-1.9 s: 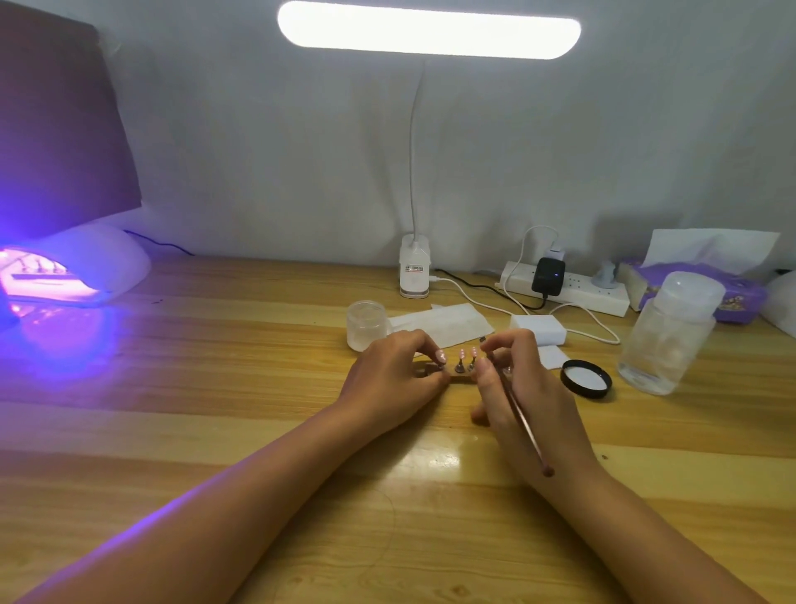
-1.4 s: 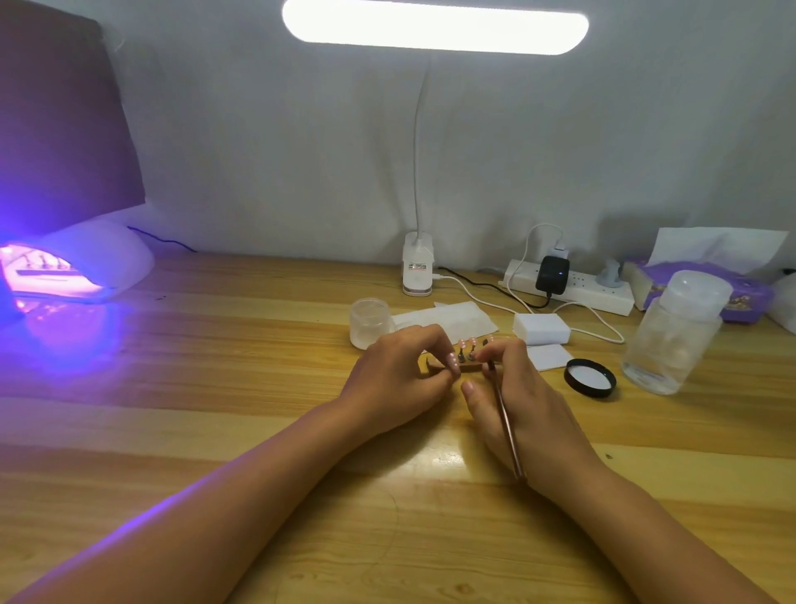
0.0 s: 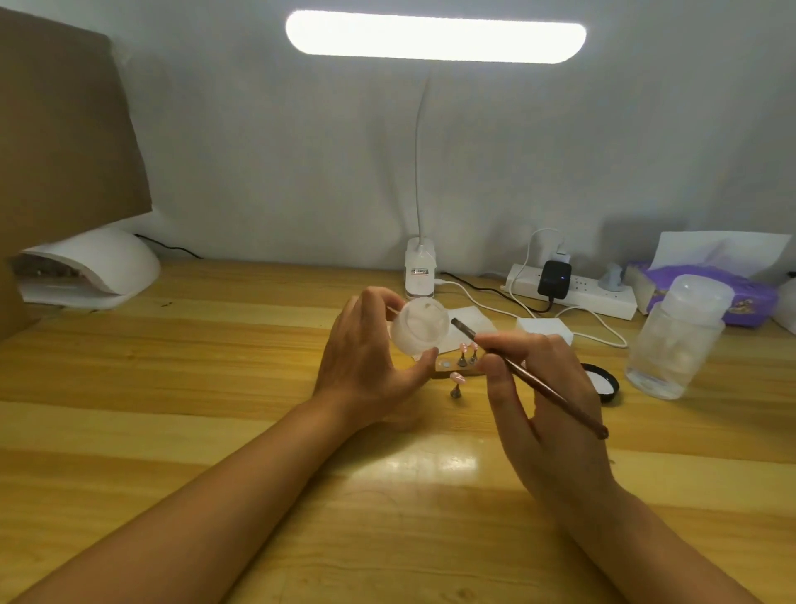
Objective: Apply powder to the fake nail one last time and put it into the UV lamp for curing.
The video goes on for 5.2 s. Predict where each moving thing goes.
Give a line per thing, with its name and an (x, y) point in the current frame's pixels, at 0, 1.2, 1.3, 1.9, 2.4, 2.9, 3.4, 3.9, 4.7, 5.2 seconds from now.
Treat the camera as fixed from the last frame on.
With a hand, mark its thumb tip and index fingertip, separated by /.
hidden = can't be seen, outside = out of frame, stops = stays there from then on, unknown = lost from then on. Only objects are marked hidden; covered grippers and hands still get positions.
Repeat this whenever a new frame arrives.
brown nail brush: (530, 380) (573, 396) (582, 390) (555, 394) (560, 393) (560, 393) (561, 393) (562, 397) (554, 403) (558, 403)
small frosted powder jar: (419, 326) (375, 328) stops
left hand: (434, 350)/(397, 308) (419, 341)/(406, 322) (451, 378)/(442, 364) (463, 389)/(455, 384) (464, 390)/(455, 384) (460, 389)/(461, 384) (458, 392)/(461, 387) (458, 392)/(460, 388) (465, 387)/(459, 383) (466, 386)/(459, 383)
right hand: (490, 357)/(478, 336) (499, 345)/(499, 352) (509, 341)/(510, 356) (480, 362)/(490, 375) (486, 362)/(496, 374) (489, 359)/(498, 372) (489, 359)/(497, 373) (487, 358)/(494, 375) (480, 388)/(490, 388) (482, 379)/(491, 383)

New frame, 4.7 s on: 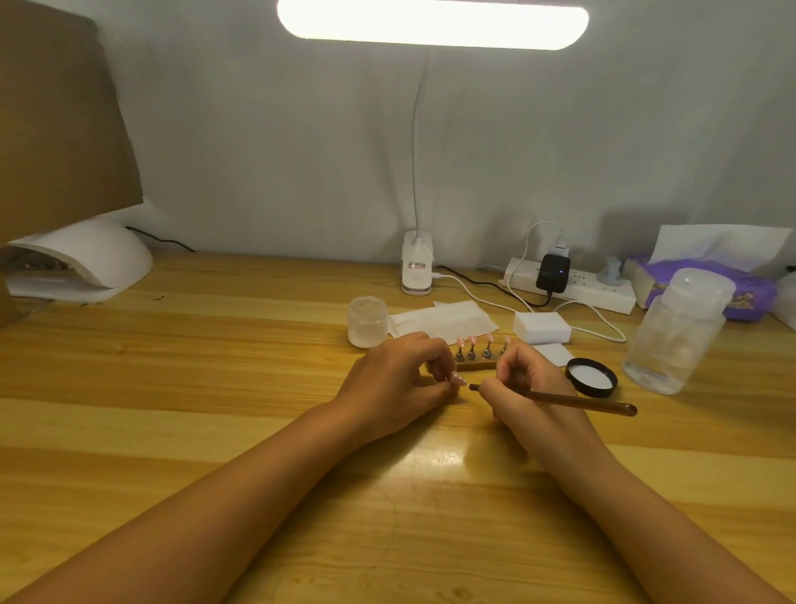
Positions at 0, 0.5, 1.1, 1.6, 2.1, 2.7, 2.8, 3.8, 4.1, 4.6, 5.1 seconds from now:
brown nail brush: (552, 399) (556, 398) (557, 398) (562, 395) (561, 387) (552, 396) (560, 393) (546, 401) (547, 398) (546, 398) (630, 375)
pink fake nail on small metal stand: (456, 380) (456, 379) (456, 379) (454, 379) (453, 379) (453, 380) (454, 379) (455, 378) (455, 380) (455, 378) (444, 349)
left hand: (462, 382)/(456, 378) (463, 381)/(456, 378) (460, 382)/(457, 379) (456, 384)/(459, 376) (454, 385)/(457, 379) (455, 385)/(459, 380) (455, 385)/(460, 380) (460, 383)/(459, 375) (461, 382)/(458, 376) (458, 383)/(456, 376) (449, 347)/(448, 346)
right hand: (478, 383)/(487, 383) (479, 374)/(489, 378) (478, 362)/(487, 371) (482, 365)/(492, 371) (489, 358)/(497, 375) (477, 379)/(485, 385) (482, 368)/(491, 377) (470, 380)/(482, 382) (470, 367)/(485, 372) (473, 368)/(485, 374) (576, 305)/(554, 315)

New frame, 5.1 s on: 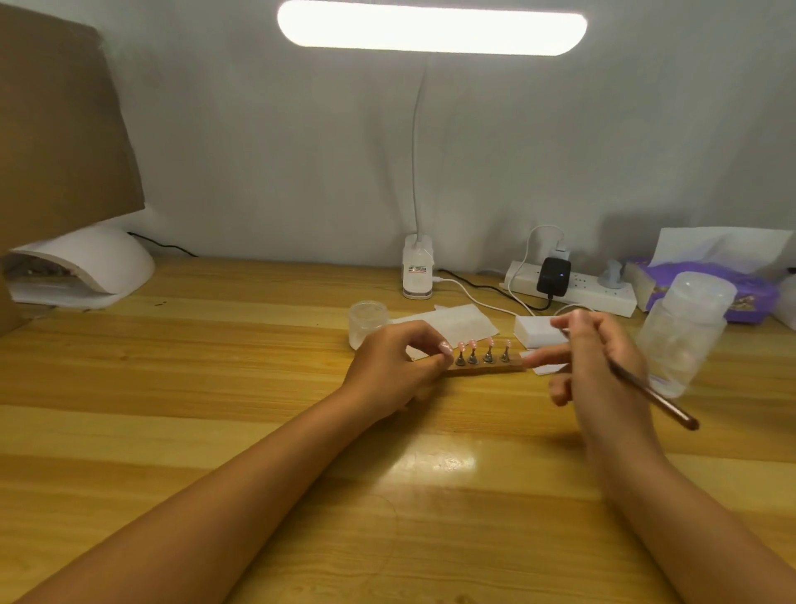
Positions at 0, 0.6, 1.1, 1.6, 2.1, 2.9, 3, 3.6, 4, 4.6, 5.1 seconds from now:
brown nail brush: (632, 380) (594, 399) (557, 394) (565, 416) (586, 419) (616, 395) (592, 406) (592, 406) (614, 380) (561, 361) (564, 354)
small frosted powder jar: (367, 323) (380, 319) (391, 316) (477, 390) (503, 403) (492, 388) (490, 393) (482, 395) (471, 364) (371, 333) (371, 333)
black jar lid: (591, 377) (589, 374) (534, 364) (514, 384) (515, 373) (517, 376) (519, 382) (513, 384) (493, 345) (373, 312) (373, 312)
left hand: (450, 352)/(450, 351) (434, 329)/(410, 294) (415, 330)/(378, 300) (502, 409)/(491, 354) (531, 424)/(513, 371) (519, 415)/(498, 344) (514, 422)/(499, 352) (507, 423)/(488, 357) (500, 383)/(468, 328) (416, 328)/(389, 286) (457, 367)/(447, 350)
right hand: (577, 309)/(554, 319) (562, 374)/(608, 352) (498, 384)/(546, 325) (499, 374)/(507, 349) (516, 344)/(499, 352) (538, 377)/(516, 363) (528, 382)/(523, 374) (518, 387)/(513, 380) (567, 328)/(554, 357) (595, 332)/(585, 324) (553, 364)/(562, 344)

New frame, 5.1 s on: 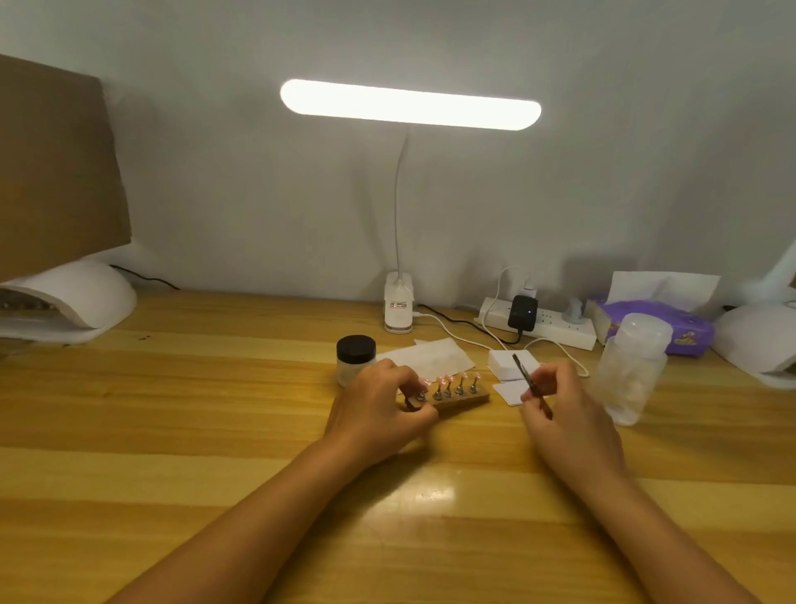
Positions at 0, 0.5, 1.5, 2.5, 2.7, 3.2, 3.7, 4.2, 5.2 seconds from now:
brown nail brush: (532, 386) (488, 389) stops
wooden holder with fake nails: (453, 400) (435, 364) outside outside outside outside outside outside hidden
pink fake nail on small metal stand: (420, 392) (408, 365) hidden hidden hidden hidden hidden hidden hidden
left hand: (436, 399)/(427, 383) (419, 373)/(414, 361) (652, 454)/(651, 452) (753, 453)/(726, 462) (746, 455)/(722, 460) (742, 445)/(717, 450) (744, 433)/(718, 442) (734, 433)/(723, 437) unknown
right hand: (523, 395)/(531, 377) (475, 374)/(472, 362) outside outside outside (780, 323)/outside outside outside unknown

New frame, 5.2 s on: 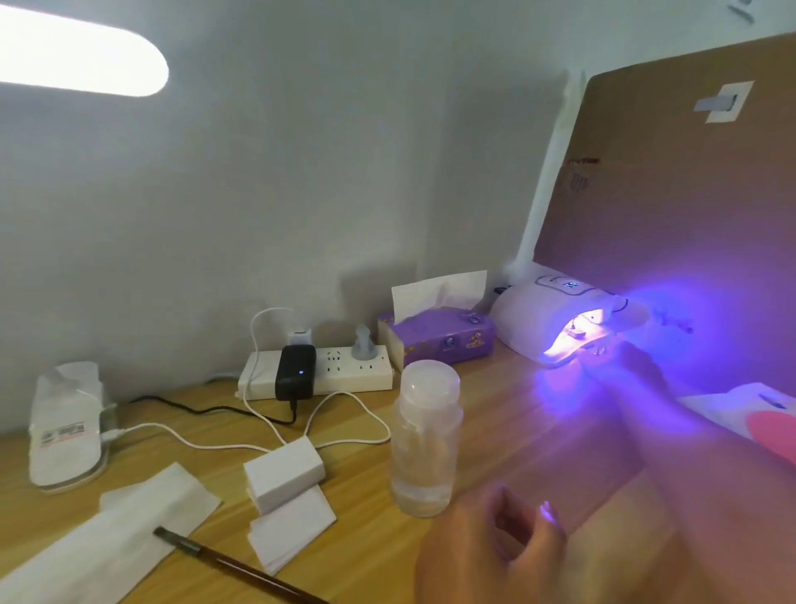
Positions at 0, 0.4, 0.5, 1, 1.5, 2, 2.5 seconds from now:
brown nail brush: (243, 570) (243, 570) (243, 570) (243, 570) (243, 570) (243, 570) (233, 552)
wooden holder with fake nails: hidden hidden hidden (603, 351) (631, 365) stops

